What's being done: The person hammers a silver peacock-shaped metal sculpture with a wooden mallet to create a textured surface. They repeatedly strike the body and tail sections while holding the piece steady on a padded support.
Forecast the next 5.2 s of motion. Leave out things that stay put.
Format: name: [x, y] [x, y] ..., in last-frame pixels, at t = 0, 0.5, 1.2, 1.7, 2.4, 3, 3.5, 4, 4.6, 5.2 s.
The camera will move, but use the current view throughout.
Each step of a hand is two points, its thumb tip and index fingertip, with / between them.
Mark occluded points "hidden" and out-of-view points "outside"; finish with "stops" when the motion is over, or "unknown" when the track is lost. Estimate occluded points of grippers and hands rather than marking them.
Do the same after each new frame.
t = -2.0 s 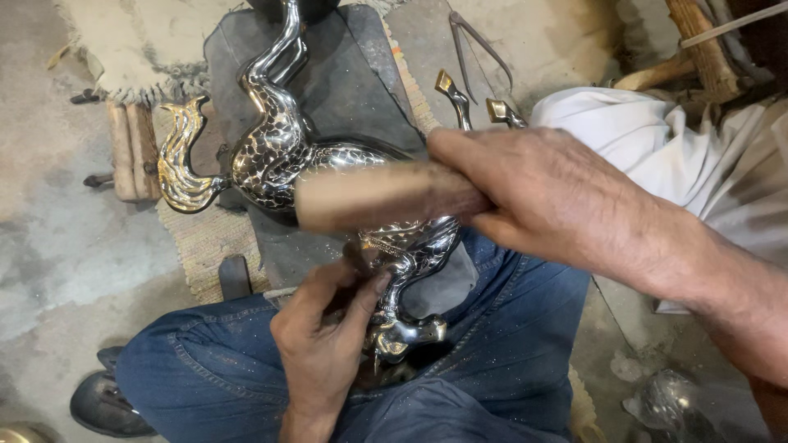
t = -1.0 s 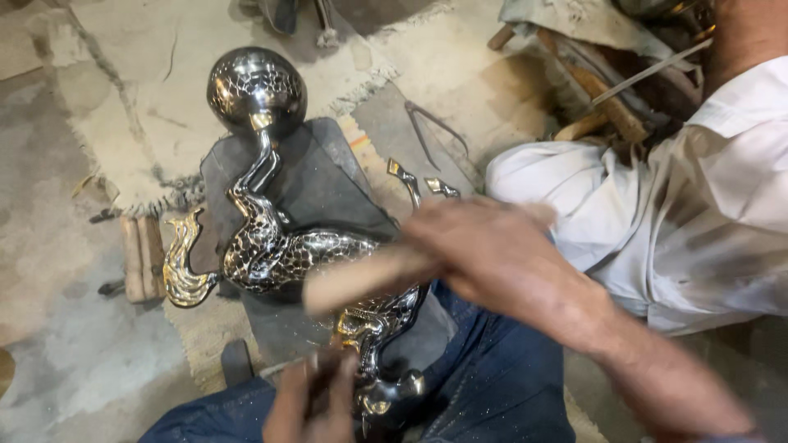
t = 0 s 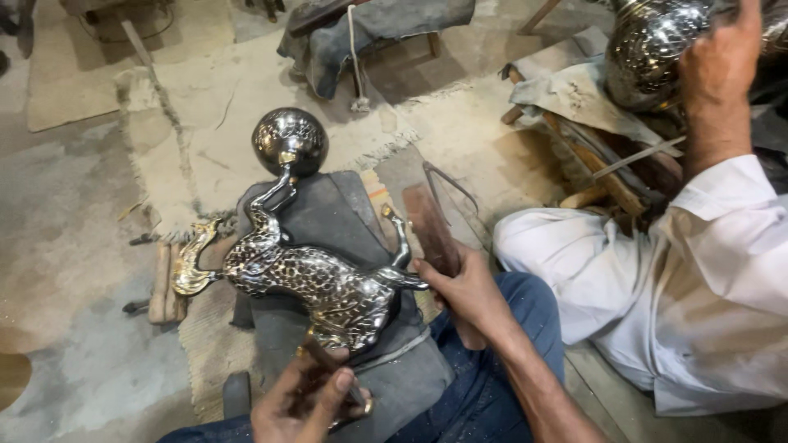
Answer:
wooden mallet stick: [442, 261] [429, 248] [472, 247] [479, 238] [487, 240] [482, 237] [502, 238] [497, 227] [445, 202] [458, 208]
small metal chisel: [332, 369] [354, 269] [369, 268] hidden hidden hidden hidden hidden [394, 247] [393, 249]
left hand: [341, 374]/[338, 357] [376, 279]/[371, 260] [388, 278]/[376, 267] [390, 278]/[390, 256] [398, 282]/[393, 262] [393, 274]/[390, 261] [391, 275]/[388, 256] [390, 266]/[388, 238] [397, 267]/[392, 246] [399, 266]/[393, 239]
right hand: [412, 265]/[418, 263] [413, 268]/[430, 254] [484, 256]/[468, 217] [477, 241]/[480, 214] [495, 238]/[491, 219] [483, 240]/[484, 208] [519, 237]/[502, 218] [518, 229]/[500, 209] [433, 207]/[447, 190] [467, 204]/[460, 190]

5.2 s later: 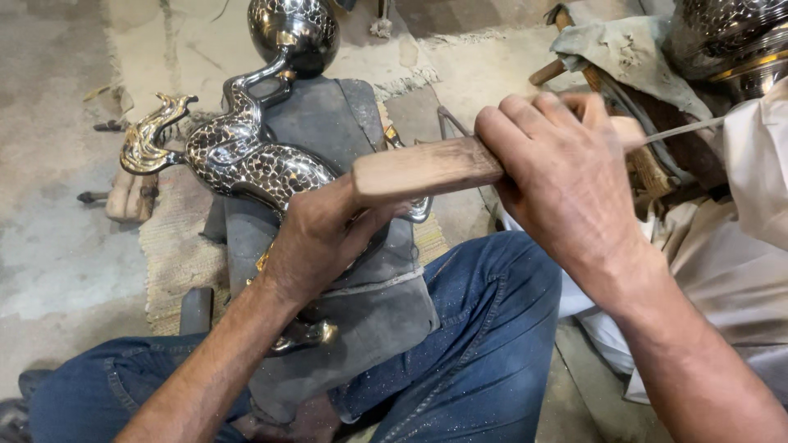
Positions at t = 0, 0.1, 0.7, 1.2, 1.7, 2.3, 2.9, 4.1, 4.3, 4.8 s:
wooden mallet stick: [486, 158] [480, 149] [497, 161] [494, 159] [478, 139] [469, 139] [479, 163] [477, 177] [497, 171] [504, 184]
small metal chisel: [395, 195] [394, 196] hidden hidden [391, 185] [381, 185] [373, 197] hidden hidden hidden
left hand: [397, 217]/[396, 184] [400, 214]/[400, 188] [397, 217]/[399, 185] [401, 218]/[399, 185] [399, 211]/[397, 179] [393, 208]/[384, 184] [392, 210]/[379, 188] [390, 217]/[381, 188] [389, 220]/[386, 198] [392, 221]/[383, 196]
right hand: [498, 155]/[496, 133] [491, 132]/[496, 122] [492, 143]/[497, 132] [491, 143]/[504, 131] [484, 159]/[502, 135] [499, 153]/[503, 134] [499, 164]/[496, 145] [478, 172]/[479, 143] [497, 164]/[506, 142] [520, 189]/[515, 157]

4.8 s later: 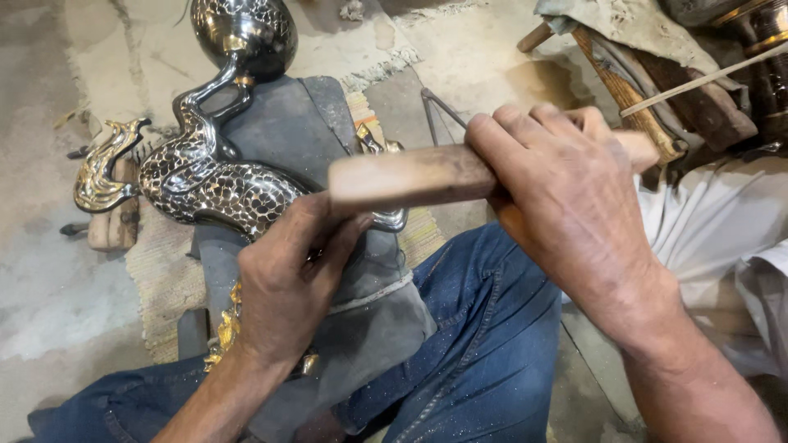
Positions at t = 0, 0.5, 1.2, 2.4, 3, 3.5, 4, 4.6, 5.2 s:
wooden mallet stick: [480, 171] [461, 166] [475, 179] [483, 193] [468, 185] [471, 194] stops
left hand: [365, 225]/[351, 200] [366, 229]/[351, 203] [361, 231]/[348, 202] [363, 243]/[353, 209] [366, 244]/[354, 216] [360, 249]/[348, 214] [361, 259]/[350, 219] [357, 255]/[342, 228] [354, 255]/[345, 224]
right hand: [500, 174]/[488, 140] [474, 155]/[477, 142] [491, 171]/[488, 149] [481, 166]/[488, 164] [478, 186]/[483, 156] [493, 189]/[485, 167] [482, 178]/[488, 166] [490, 195]/[478, 171] [487, 181]/[481, 160]

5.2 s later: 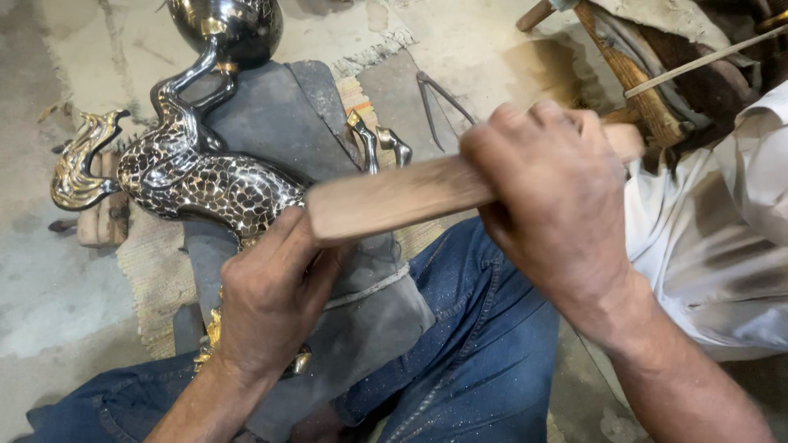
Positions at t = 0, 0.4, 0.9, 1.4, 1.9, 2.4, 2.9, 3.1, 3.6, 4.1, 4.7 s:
wooden mallet stick: [465, 183] [462, 190] [439, 175] [438, 171] [454, 182] [439, 172] [439, 142] [433, 161] [438, 164] [437, 154] [441, 170]
small metal chisel: hidden hidden hidden [341, 222] [344, 220] [347, 219] [348, 211] [351, 217] stops
left hand: [346, 246]/[334, 214] [344, 253]/[331, 217] [350, 240]/[338, 211] [352, 241]/[343, 205] [352, 241]/[341, 205] [356, 243]/[344, 200] [354, 241]/[342, 205] stops
right hand: [481, 167]/[474, 145] [464, 176]/[473, 160] [468, 179]/[464, 139] [454, 172]/[465, 145] [482, 185]/[467, 149] [466, 177]/[467, 150] [455, 180]/[468, 151] [458, 178]/[468, 153] [448, 187]/[459, 155] [457, 189]/[467, 152] [456, 193]/[466, 145]

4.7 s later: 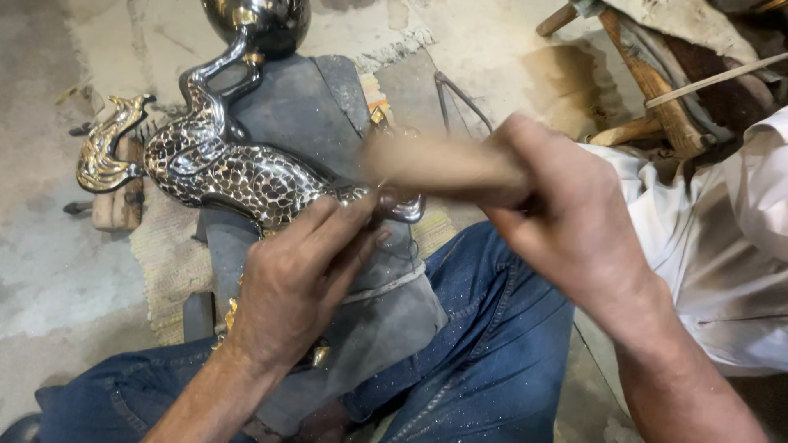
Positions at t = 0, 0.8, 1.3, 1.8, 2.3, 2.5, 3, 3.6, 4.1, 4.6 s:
wooden mallet stick: [468, 169] [462, 189] [469, 200] [472, 195] [470, 202] [468, 204] [481, 197] [489, 197] [475, 207] [474, 205]
small metal chisel: [379, 209] hidden hidden hidden hidden [375, 236] [387, 226] [389, 232] [384, 227] hidden
left hand: [376, 239]/[371, 201] [377, 246]/[381, 204] [381, 254]/[382, 217] [385, 251]/[390, 212] [383, 246]/[379, 218] [384, 252]/[379, 223] [384, 260]/[378, 219] [383, 257]/[382, 224] [375, 256]/[383, 210] [383, 255]/[386, 227]
right hand: [481, 193]/[496, 145] [490, 187]/[490, 169] [503, 201]/[498, 176] [501, 195]/[501, 173] [504, 205]/[497, 182] [499, 208]/[494, 191] [496, 208]/[501, 165] [483, 206]/[494, 175] [494, 218]/[492, 183] [504, 208]/[502, 191]

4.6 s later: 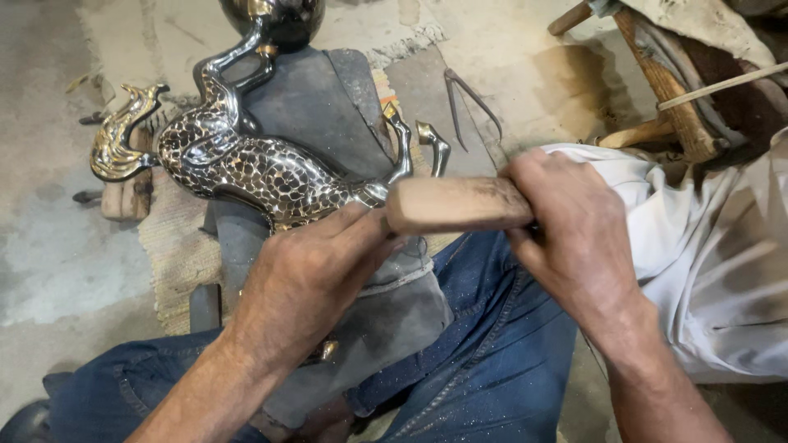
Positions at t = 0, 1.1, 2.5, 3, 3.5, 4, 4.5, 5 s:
wooden mallet stick: [485, 203] [481, 211] [510, 246] [526, 191] [523, 212] [509, 195] [471, 223] [458, 137]
small metal chisel: hidden hidden [404, 240] [404, 236] [405, 237] [392, 245] [337, 238] [263, 249]
left hand: [394, 250]/[398, 222] [389, 254]/[380, 234] [383, 267]/[392, 233] [380, 265]/[385, 229] [383, 268]/[395, 224] [384, 271]/[393, 240] [358, 263]/[348, 224] [282, 262]/[281, 255]
right hand: [515, 206]/[514, 190] [505, 213]/[500, 195] [479, 212]/[506, 190] [506, 216]/[520, 166] [508, 217]/[511, 187] [495, 228]/[506, 196] [480, 235]/[480, 204] [420, 176]/[436, 154]

